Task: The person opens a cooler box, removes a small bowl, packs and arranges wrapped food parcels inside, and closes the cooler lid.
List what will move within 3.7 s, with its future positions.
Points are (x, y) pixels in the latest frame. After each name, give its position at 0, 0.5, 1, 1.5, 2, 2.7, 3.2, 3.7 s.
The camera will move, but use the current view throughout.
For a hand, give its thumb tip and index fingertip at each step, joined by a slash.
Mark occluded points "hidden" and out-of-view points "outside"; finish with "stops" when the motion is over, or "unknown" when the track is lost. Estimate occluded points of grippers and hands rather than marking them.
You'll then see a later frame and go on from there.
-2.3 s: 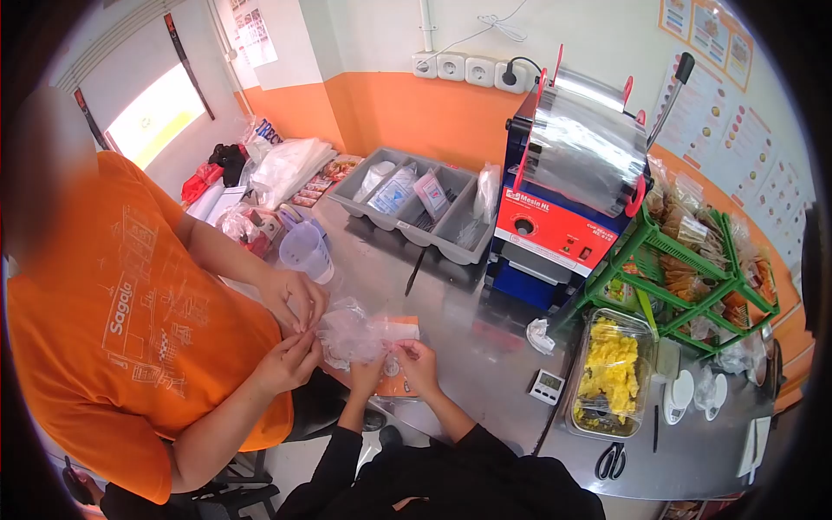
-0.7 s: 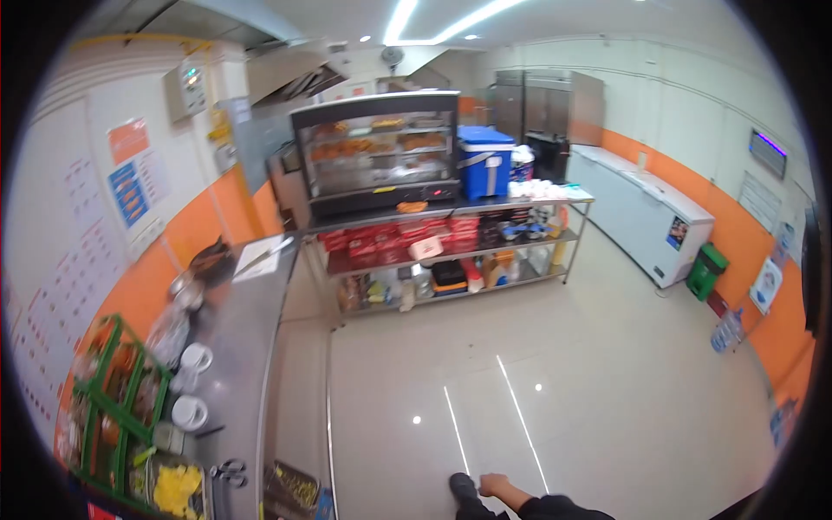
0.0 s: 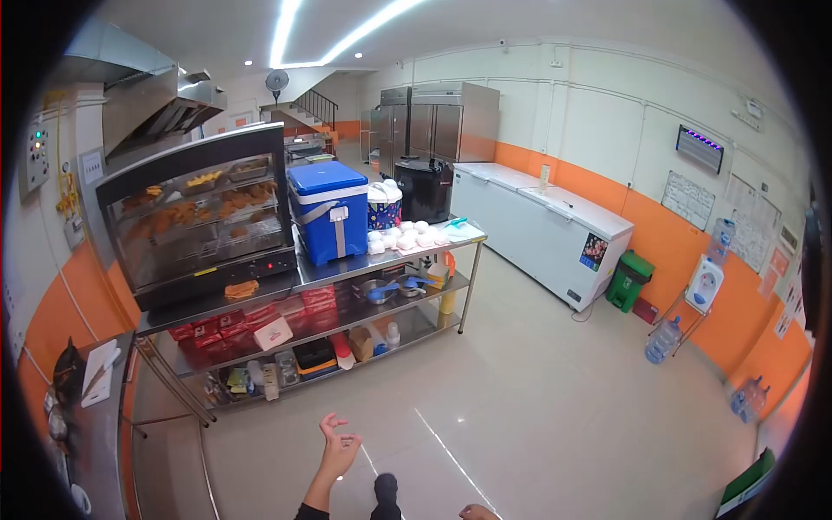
blue cooler lid with white underside: (324, 177) (324, 177) (324, 177) (327, 180) (320, 172) (266, 170) (262, 177) (262, 180)
left hand: (358, 438)/(333, 414) (350, 236)/(350, 232) unknown
right hand: (459, 517)/(460, 519) (476, 389)/(475, 396) unknown

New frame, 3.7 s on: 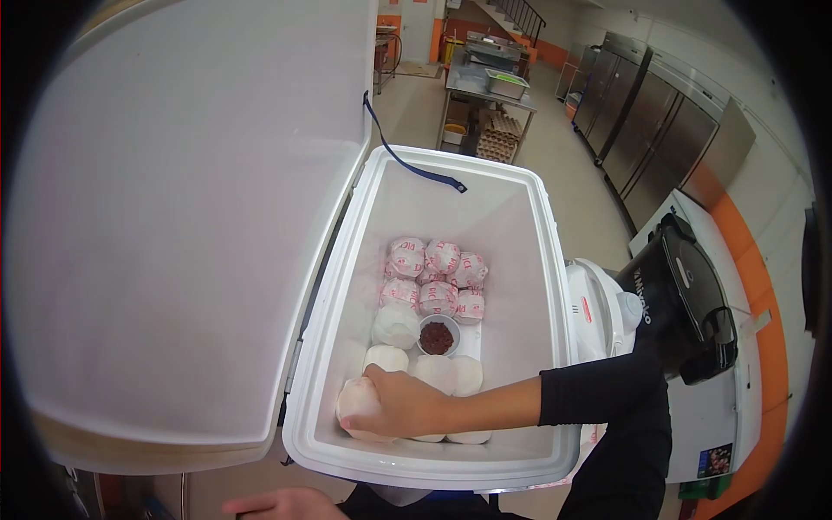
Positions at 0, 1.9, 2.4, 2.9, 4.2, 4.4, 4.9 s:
orange-tinted wrapped parcel: (365, 408) hidden (401, 290) stops
white wrapped parcel: hidden (375, 408) (375, 408) (374, 409) (480, 336) (479, 332) (471, 378)

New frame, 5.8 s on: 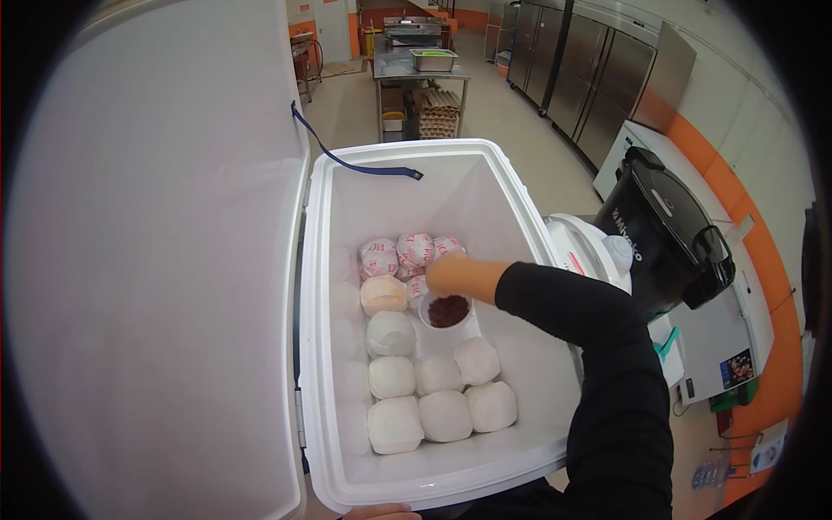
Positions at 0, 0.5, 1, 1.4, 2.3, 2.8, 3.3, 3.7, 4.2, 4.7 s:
small white bowl of brown food: (447, 309) (639, 321) (605, 367) (551, 444) hidden hidden hidden hidden hidden hidden
greenish-white wrapped parcel: (390, 334) (390, 334) (390, 334) (390, 334) (390, 334) (390, 334) (384, 334) (383, 334) (384, 332) (430, 324)
left hand: outside outside (421, 518)/(400, 502) (422, 512)/(399, 496) outside/(411, 507) outside outside/(426, 518) outside/(425, 514) outside/(433, 516) outside/(438, 519)
right hand: (443, 289)/(443, 288) (662, 313)/(650, 312) (621, 369)/(612, 364) (566, 438)/(562, 429) (531, 477)/(529, 476) (393, 314)/(421, 316) (377, 322)/(393, 332) (370, 328)/(385, 319) (371, 339)/(383, 314) (420, 337)/(434, 314)

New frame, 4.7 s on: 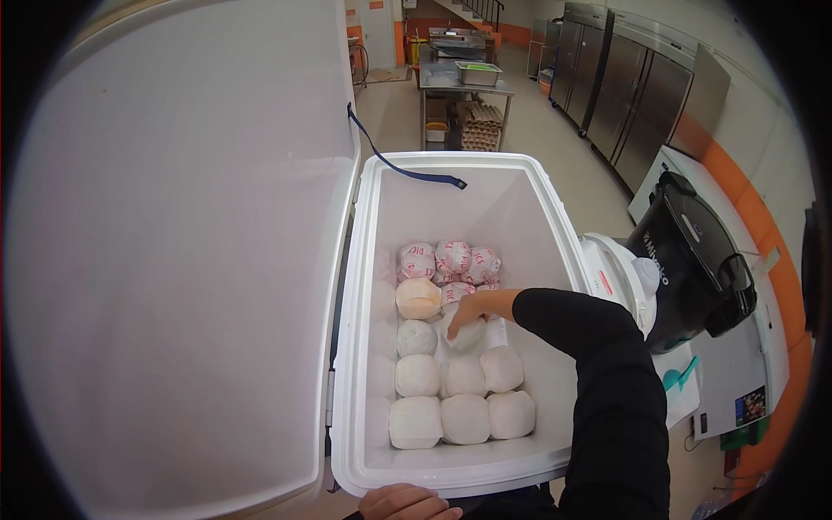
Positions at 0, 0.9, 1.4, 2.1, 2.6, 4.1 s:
white wrapped parcel: (502, 368) (502, 368) (504, 373) (415, 421) stops
right hand: (450, 341)/(465, 320) (503, 364)/(494, 351) (519, 378)/(502, 359) (435, 428)/(422, 412) (403, 422)/(399, 397) (476, 420)/(463, 396)

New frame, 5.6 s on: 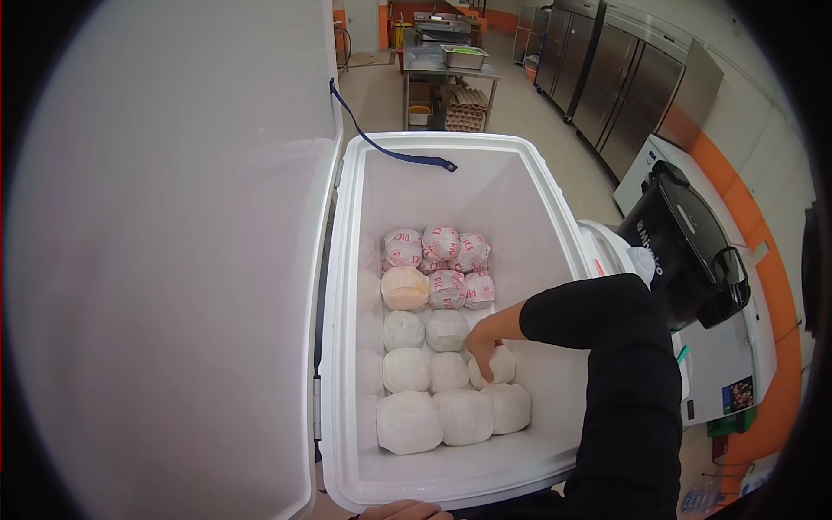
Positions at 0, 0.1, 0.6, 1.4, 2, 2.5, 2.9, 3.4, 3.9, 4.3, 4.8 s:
white wrapped parcel: (493, 367) (491, 360) (518, 407) stops
white wrapped parcel: (449, 372) (449, 372) (449, 372) (449, 372) (450, 376) (451, 369) (465, 361) (470, 420) stops
right hand: (492, 381)/(484, 362) (496, 371)/(484, 351) (531, 407)/(507, 389) (512, 416)/(501, 401) (427, 370)/(447, 360) (440, 384)/(450, 369) (453, 375)/(457, 362) (483, 424)/(447, 411) (462, 428)/(464, 390) (433, 383)/(464, 380) (431, 381)/(465, 383)

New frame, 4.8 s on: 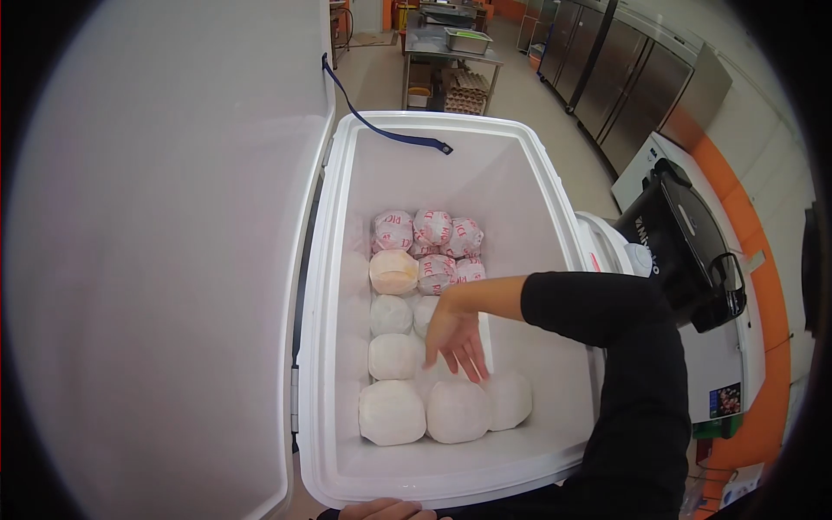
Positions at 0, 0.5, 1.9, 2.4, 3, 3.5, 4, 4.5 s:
white wrapped parcel: (393, 356) (390, 357) (391, 359) (390, 354) (386, 350) (390, 422) (405, 423) (447, 439)
left hand: outside outside/(445, 519) outside outside outside outside (466, 491)/(461, 446) (462, 441)/(413, 422)
right hand: (416, 371)/(452, 373) (378, 363)/(400, 343) (390, 354)/(407, 349) (370, 362)/(398, 351) (373, 356)/(391, 327) (393, 436)/(381, 385) (394, 414)/(379, 391) (572, 412)/(570, 411)

